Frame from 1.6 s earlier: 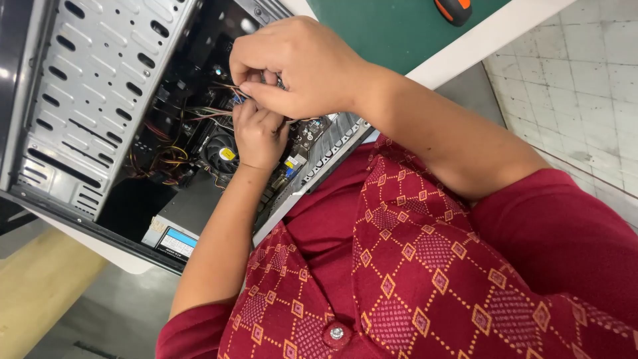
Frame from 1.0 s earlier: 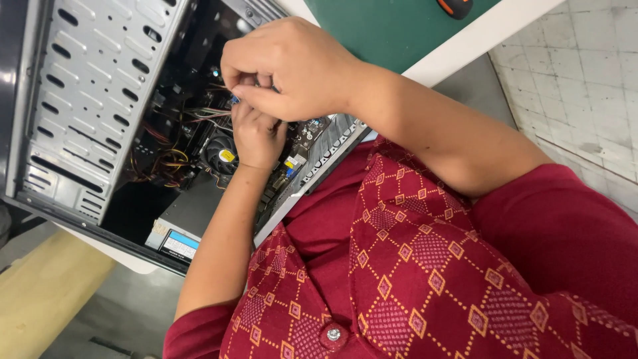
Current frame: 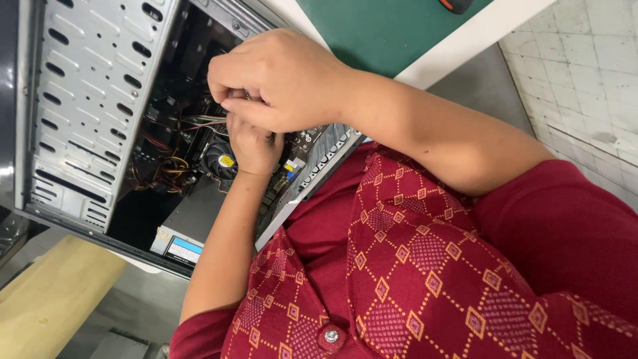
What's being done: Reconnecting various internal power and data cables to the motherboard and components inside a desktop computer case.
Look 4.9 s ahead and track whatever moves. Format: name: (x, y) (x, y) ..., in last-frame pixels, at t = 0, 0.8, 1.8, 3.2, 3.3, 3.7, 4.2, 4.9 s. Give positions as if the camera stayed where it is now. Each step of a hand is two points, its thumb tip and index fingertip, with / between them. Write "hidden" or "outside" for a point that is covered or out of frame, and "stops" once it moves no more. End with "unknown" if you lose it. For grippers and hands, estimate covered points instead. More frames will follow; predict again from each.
bundle of thin multicolored wires: (213, 119) (213, 121) (213, 120) (217, 119) (218, 119) (207, 111) (201, 103) (189, 115)
left hand: (283, 118)/(277, 120) (284, 117)/(279, 113) (286, 114)/(282, 105) (299, 122)/(296, 102) (298, 122)/(295, 103) (291, 123)/(287, 101) (294, 127)/(276, 98) (279, 89)/(282, 77)
right hand: (231, 101)/(232, 101) (231, 100)/(230, 101) (233, 97)/(232, 98) (230, 98)/(229, 99) (230, 99)/(229, 100) (226, 95)/(225, 96) (223, 90)/(219, 93) (226, 91)/(217, 95)

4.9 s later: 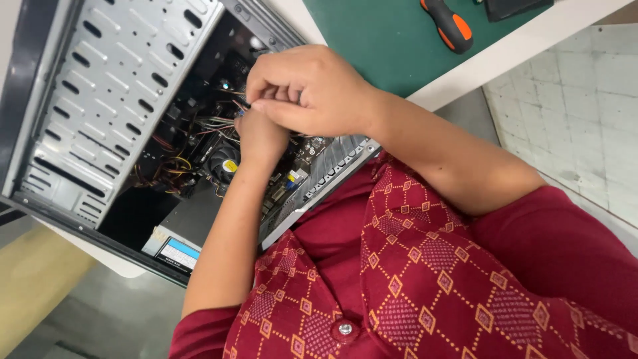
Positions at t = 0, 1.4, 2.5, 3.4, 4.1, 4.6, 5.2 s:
bundle of thin multicolored wires: (224, 119) (154, 242) (154, 242) (223, 157) (202, 203) (218, 177) (212, 176)
left hand: (297, 102)/(299, 92) (21, 203)/(96, 197) (174, 179)/(207, 185) (251, 163)/(238, 145) (223, 168)/(231, 168) (209, 160)/(221, 156) (206, 156)/(217, 143)
right hand: (264, 100)/(257, 103) (271, 51)/(268, 32) (238, 109)/(241, 105) (206, 150)/(202, 148) (235, 114)/(215, 94) (257, 116)/(273, 128) (244, 129)/(253, 133)

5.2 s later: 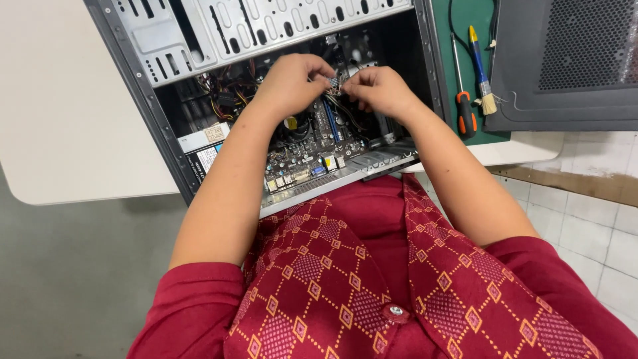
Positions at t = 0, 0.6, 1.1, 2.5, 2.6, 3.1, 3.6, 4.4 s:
bundle of thin multicolored wires: (335, 93) (331, 86) (322, 84) (324, 94) (327, 94) (336, 91) (340, 88) (335, 94)
left hand: (325, 81)/(334, 79) (335, 98)/(326, 83) (332, 51)/(310, 69) (320, 132)/(323, 138) (321, 130)/(323, 136) (323, 80)/(326, 83) (327, 88)/(325, 94) (326, 91)/(327, 89)
right hand: (344, 88)/(348, 95) (340, 83)/(339, 79) (332, 97)/(347, 102) (332, 96)/(329, 90) (329, 100)/(328, 95) (339, 81)/(340, 78) (346, 84)/(340, 78) (354, 77)/(355, 78)

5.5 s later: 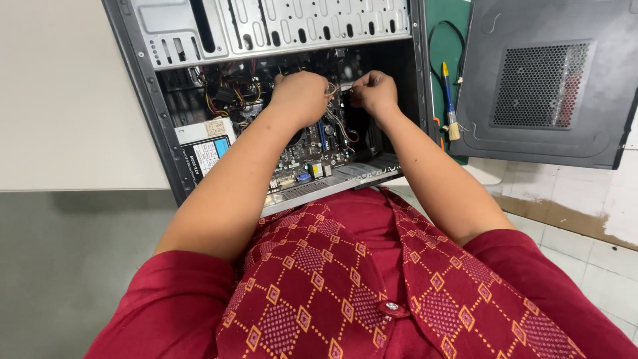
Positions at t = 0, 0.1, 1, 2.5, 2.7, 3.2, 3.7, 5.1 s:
bundle of thin multicolored wires: (335, 102) (335, 102) (334, 102) (332, 102) (334, 99) (340, 87) (344, 94) (340, 107)
left hand: (325, 97)/(322, 99) (324, 97)/(322, 100) (322, 97)/(319, 109) (326, 98)/(318, 107) (328, 96)/(321, 108) (342, 90)/(335, 95) (341, 104)/(340, 104) (316, 113)/(330, 115)
right hand: (354, 91)/(351, 88) (352, 94)/(350, 89) (356, 91)/(355, 89) (346, 94)/(351, 98) (344, 93)/(348, 94) (342, 96)/(350, 88) (349, 87)/(350, 89) (352, 73)/(351, 78)

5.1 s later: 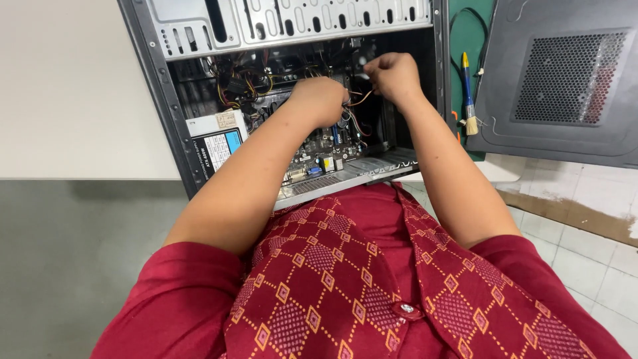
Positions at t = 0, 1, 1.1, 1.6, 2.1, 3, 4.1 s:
left hand: (329, 107)/(344, 110) (320, 107)/(339, 110) (319, 106)/(339, 110) (324, 103)/(335, 115) (356, 96)/(338, 108) (361, 102)/(354, 101) (343, 72)/(334, 77)
right hand: (367, 66)/(365, 71) (362, 79)/(369, 86) (360, 81)/(368, 87) (359, 83)/(373, 87) (359, 85)/(367, 83) (357, 81)/(363, 88) (366, 82)/(374, 80)

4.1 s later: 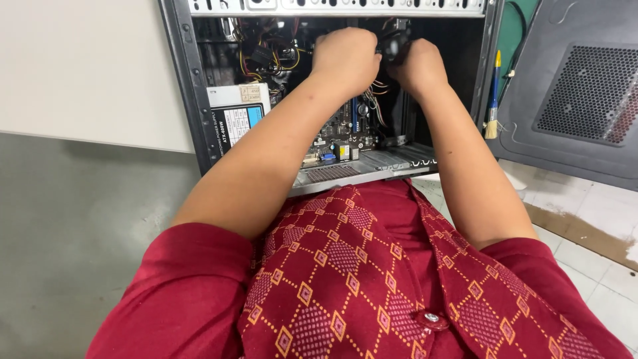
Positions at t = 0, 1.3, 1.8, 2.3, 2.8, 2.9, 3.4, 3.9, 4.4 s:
bundle of thin multicolored wires: (377, 90) (385, 86) (384, 86) (388, 84) (384, 89) (385, 88) (403, 69) (406, 72) (387, 82)
left hand: (377, 56)/(365, 61) (376, 57)/(370, 64) (365, 62)/(368, 65) (378, 52)/(370, 61) (378, 54)/(370, 61) (377, 53)/(370, 60) (405, 76)/(397, 68) (397, 58)/(399, 51) (373, 79)/(371, 76)
right hand: (394, 70)/(402, 70) (383, 64)/(395, 59) (379, 62)/(384, 47) (385, 63)/(395, 57) (383, 59)/(387, 49) (384, 61)/(391, 46) (415, 69)/(411, 69) (524, 44)/(525, 54) (448, 92)/(457, 74)

